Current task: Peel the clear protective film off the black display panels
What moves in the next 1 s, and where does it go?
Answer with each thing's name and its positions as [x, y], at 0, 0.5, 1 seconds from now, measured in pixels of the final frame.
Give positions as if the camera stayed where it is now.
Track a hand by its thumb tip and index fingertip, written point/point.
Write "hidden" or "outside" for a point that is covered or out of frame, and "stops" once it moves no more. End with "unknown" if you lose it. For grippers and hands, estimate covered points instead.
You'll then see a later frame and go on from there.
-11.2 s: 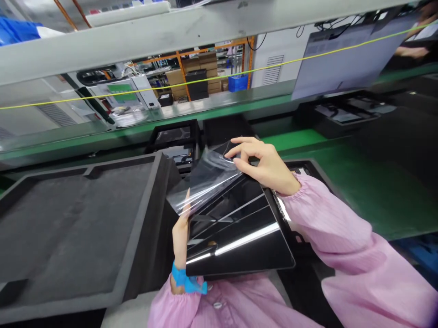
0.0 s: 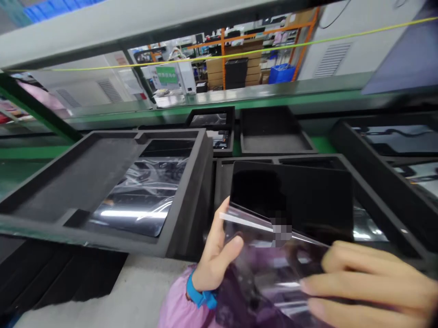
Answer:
black display panel with clear film: [287, 241] [274, 251] [294, 237]
left hand: [240, 235]/[229, 198] [226, 228]/[218, 202] unknown

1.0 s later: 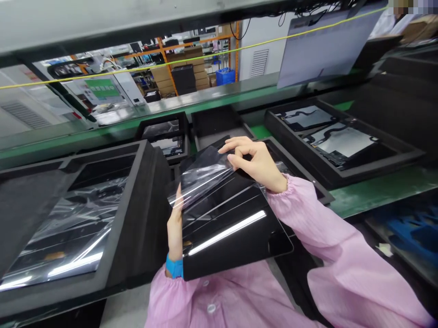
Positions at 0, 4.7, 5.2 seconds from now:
black display panel with clear film: [229, 214] outside outside
black display panel with clear film: hidden [202, 210] [216, 209]

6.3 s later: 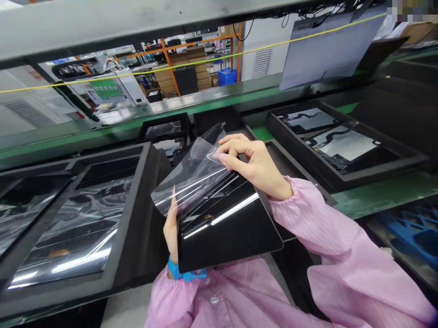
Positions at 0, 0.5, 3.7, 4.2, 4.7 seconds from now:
black display panel with clear film: [222, 208] [245, 198] hidden hidden outside
left hand: [177, 201]/[176, 188] [167, 191]/[176, 169] unknown
right hand: [220, 157]/[234, 173] [244, 147]/[252, 166] unknown

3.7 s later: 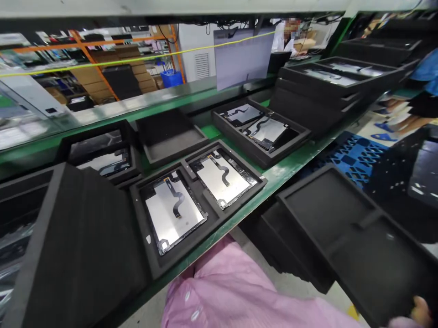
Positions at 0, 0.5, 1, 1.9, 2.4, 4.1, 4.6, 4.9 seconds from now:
black display panel with clear film: [172, 210] [172, 210] [172, 210] [168, 205] [168, 199] [170, 225] [163, 240] [162, 242]

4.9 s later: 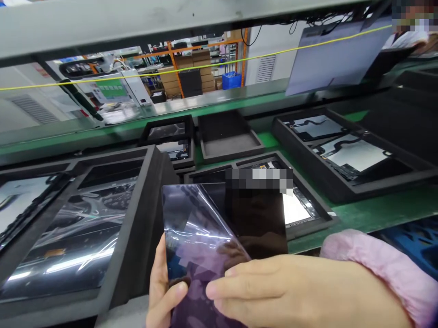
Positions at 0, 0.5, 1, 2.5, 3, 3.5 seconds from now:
black display panel with clear film: [226, 255] [238, 248] [241, 243] [62, 119] [72, 201] [92, 218]
left hand: [183, 269]/[167, 231] [189, 219]/[184, 201] [183, 214]/[183, 197] unknown
right hand: outside [232, 185]/[251, 193] [235, 172]/[248, 185] [256, 190]/[244, 180] [231, 207]/[222, 200] [205, 219]/[198, 206]

